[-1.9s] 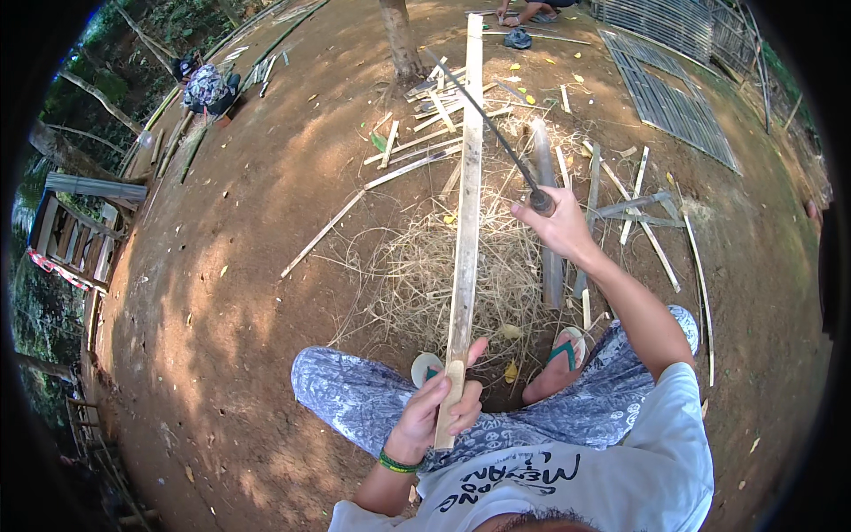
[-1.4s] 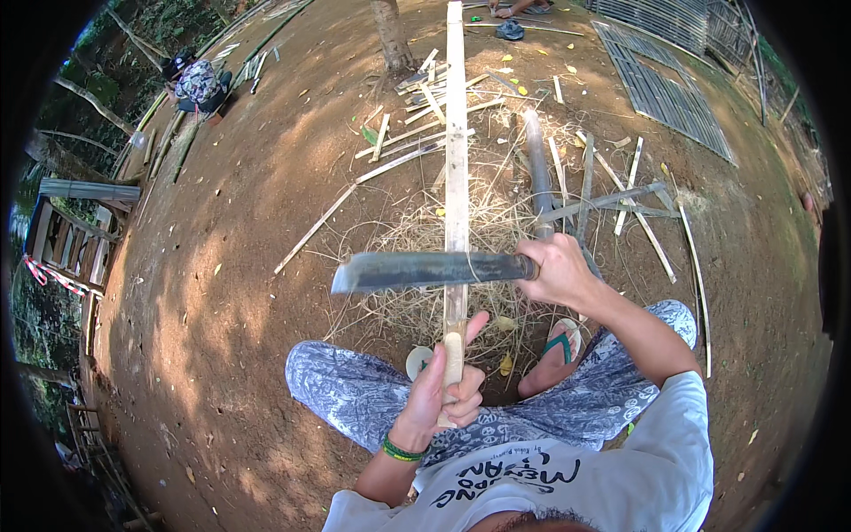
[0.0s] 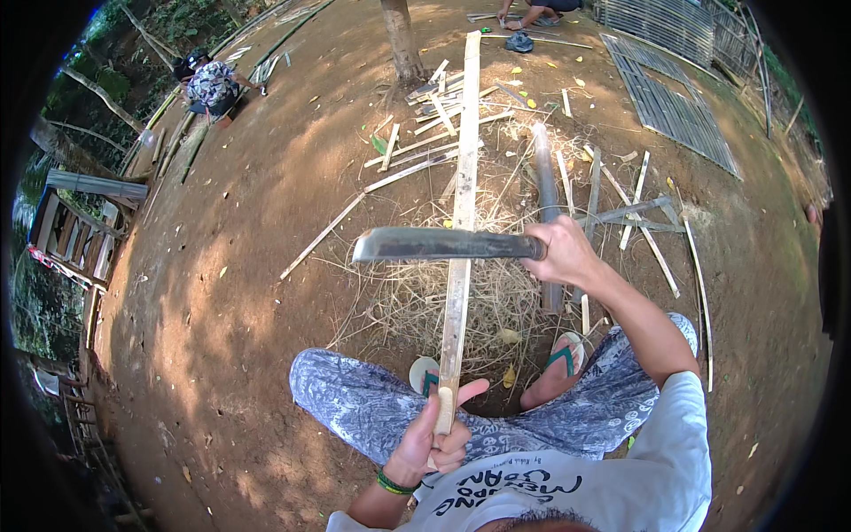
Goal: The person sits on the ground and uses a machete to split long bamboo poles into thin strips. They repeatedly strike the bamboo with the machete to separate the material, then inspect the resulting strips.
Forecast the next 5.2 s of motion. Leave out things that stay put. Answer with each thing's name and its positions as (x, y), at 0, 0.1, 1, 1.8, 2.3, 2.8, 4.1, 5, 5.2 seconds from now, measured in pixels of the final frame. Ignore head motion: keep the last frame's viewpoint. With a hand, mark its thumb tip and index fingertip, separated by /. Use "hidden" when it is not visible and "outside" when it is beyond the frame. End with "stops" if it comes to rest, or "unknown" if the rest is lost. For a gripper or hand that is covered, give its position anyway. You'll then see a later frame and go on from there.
machete with red-brown handle: (463, 245) (454, 248) (473, 198) (466, 250) (512, 141) (554, 112) (444, 297) (456, 252) (476, 204)
long flat bamboo strip: (463, 229) (455, 230) (456, 261) (451, 263) (468, 271) (478, 256) (462, 237) (462, 272) (457, 278)
left hand: (425, 392)/(478, 382) (423, 393)/(476, 383) (421, 414)/(469, 409) (410, 423)/(461, 424) (408, 440)/(446, 442) (416, 435)/(454, 431) (446, 314)/(464, 331) (434, 367)/(447, 389) (428, 380)/(441, 400)
right hand: (526, 260)/(533, 260) (523, 261)/(531, 261) (535, 223)/(541, 227) (527, 232)/(530, 233) (549, 187)/(554, 195) (549, 149)/(549, 166) (516, 281)/(524, 273) (524, 250)/(532, 250) (534, 235)/(540, 235)

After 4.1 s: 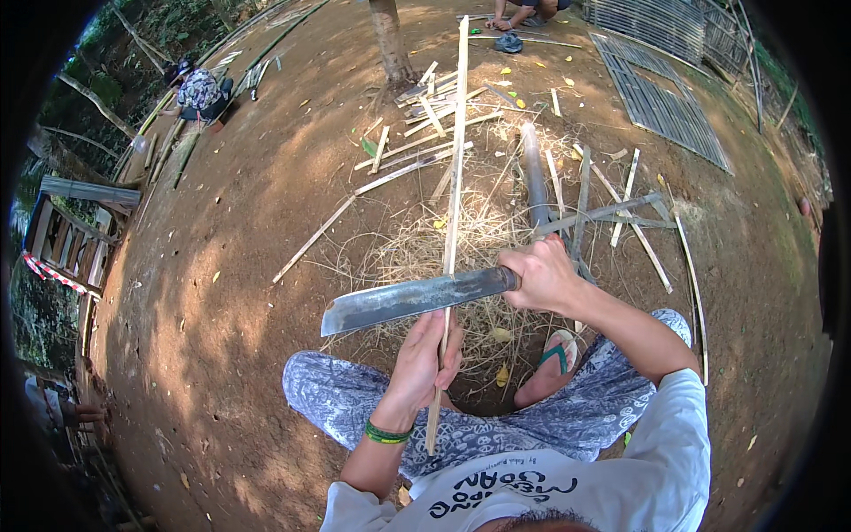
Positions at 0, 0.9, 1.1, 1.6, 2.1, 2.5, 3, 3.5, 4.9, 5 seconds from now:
machete with red-brown handle: (436, 294) (447, 248) (467, 201) (446, 290) (462, 256) (468, 206) (445, 307) (497, 169) (524, 116) (538, 110)
long flat bamboo strip: (452, 233) (452, 268) (448, 274) (458, 271) (446, 280) (447, 284) (447, 277) (456, 292) (475, 288) (479, 278)
left hand: (437, 310)/(455, 328) (427, 364)/(441, 386) (421, 377)/(434, 397) (418, 387)/(432, 406) (413, 390)/(428, 407) (416, 396)/(429, 414) (417, 398)/(429, 415) (415, 415)/(425, 436) (431, 402)/(432, 422) (430, 391)/(451, 408)
right hand: (507, 277)/(515, 269) (515, 245)/(523, 245) (525, 230)/(531, 230) (513, 268)/(519, 261) (521, 250)/(527, 239) (523, 232)/(534, 233) (511, 270)/(519, 268) (539, 212)/(548, 219) (509, 169)/(511, 180) (506, 161)/(517, 165)

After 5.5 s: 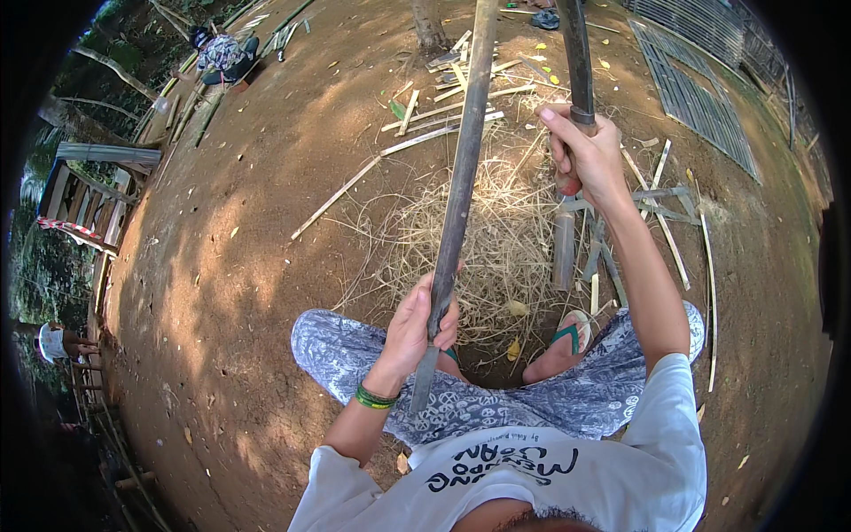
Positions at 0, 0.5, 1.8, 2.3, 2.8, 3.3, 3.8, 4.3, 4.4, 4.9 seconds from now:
machete with red-brown handle: (578, 66) (527, 183) (619, 198) (633, 188) (672, 140) (642, 70) (463, 201) (523, 115) (514, 122) (568, 99)
long flat bamboo strip: (460, 193) (283, 140) (343, 148) (370, 186) (489, 219) (514, 192) (493, 172) (494, 194) (481, 206) (467, 229)
left hand: (427, 283)/(457, 264) (418, 161)/(405, 151) (287, 176)/(282, 166) (210, 235)/(204, 220) (237, 362)/(305, 330) (454, 278)/(457, 283) (497, 209)/(484, 171) (475, 262)/(468, 219) (467, 276)/(462, 232) (442, 318)/(437, 280)
right hand: (545, 113)/(542, 117) (500, 237)/(496, 238) (603, 185)/(598, 192) (623, 173)/(619, 179) (647, 127)/(646, 133) (611, 77)/(611, 93) (535, 214)/(547, 210) (572, 160)/(578, 160) (573, 152)/(580, 154) (580, 157)/(589, 162)

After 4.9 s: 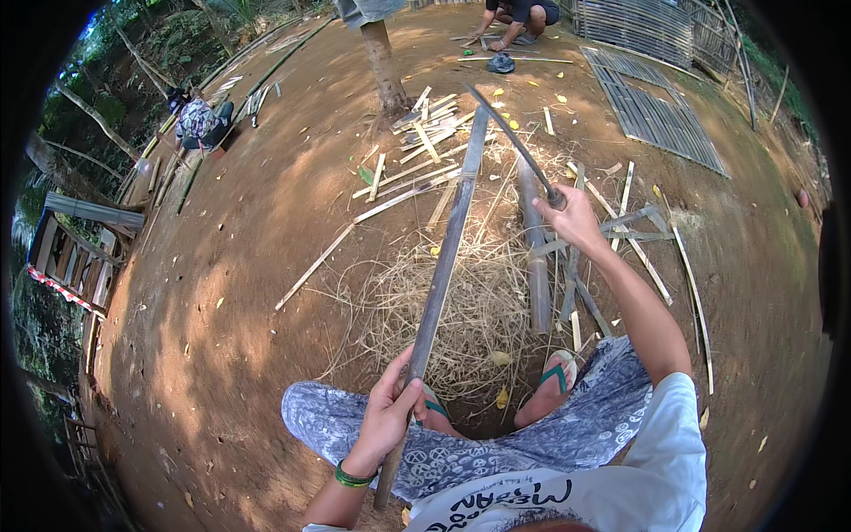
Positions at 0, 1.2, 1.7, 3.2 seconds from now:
machete with red-brown handle: (521, 150) (478, 194) (492, 205) (435, 350)
long flat bamboo strip: (435, 295) (452, 319) (455, 336) (438, 303)
left hand: (421, 381)/(412, 346) (432, 416)/(442, 386) (432, 432)/(446, 406) (432, 393)/(452, 372)
right hand: (539, 206)/(548, 209) (533, 231)/(536, 233) (544, 229)/(545, 223) (494, 316)/(497, 304)

